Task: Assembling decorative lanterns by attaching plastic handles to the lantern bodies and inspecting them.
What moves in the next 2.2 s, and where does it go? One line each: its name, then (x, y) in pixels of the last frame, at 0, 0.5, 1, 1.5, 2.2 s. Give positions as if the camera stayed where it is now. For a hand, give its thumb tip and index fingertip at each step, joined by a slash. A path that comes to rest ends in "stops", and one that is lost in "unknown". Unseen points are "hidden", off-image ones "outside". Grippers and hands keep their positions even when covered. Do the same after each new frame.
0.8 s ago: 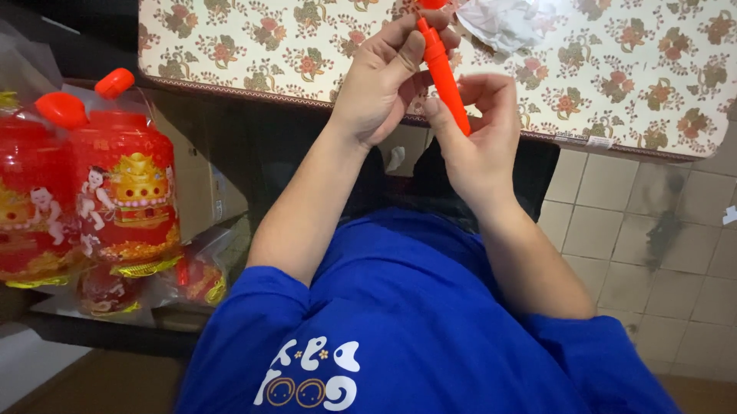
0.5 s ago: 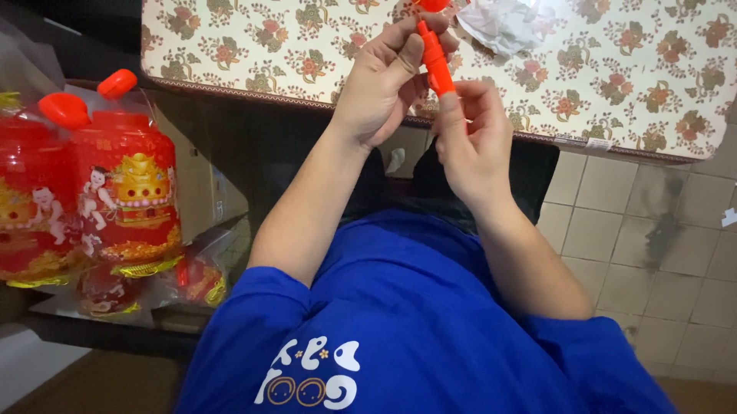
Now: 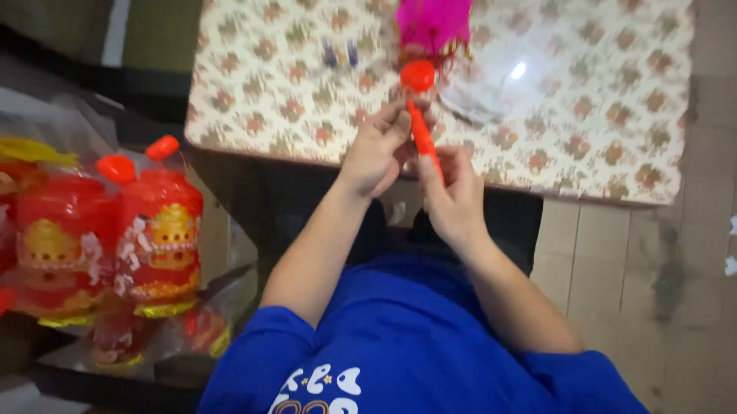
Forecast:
red plastic lantern handle: (424, 140) (420, 140) (425, 160) (427, 139) (420, 134)
left hand: (406, 115)/(419, 99) (404, 112)/(420, 102) (415, 137)/(426, 126) (412, 118)/(426, 111) (405, 113)/(421, 108)
right hand: (425, 157)/(425, 157) (419, 158)/(420, 159) (425, 178)/(422, 183) (438, 152)/(428, 159) (431, 148)/(412, 162)

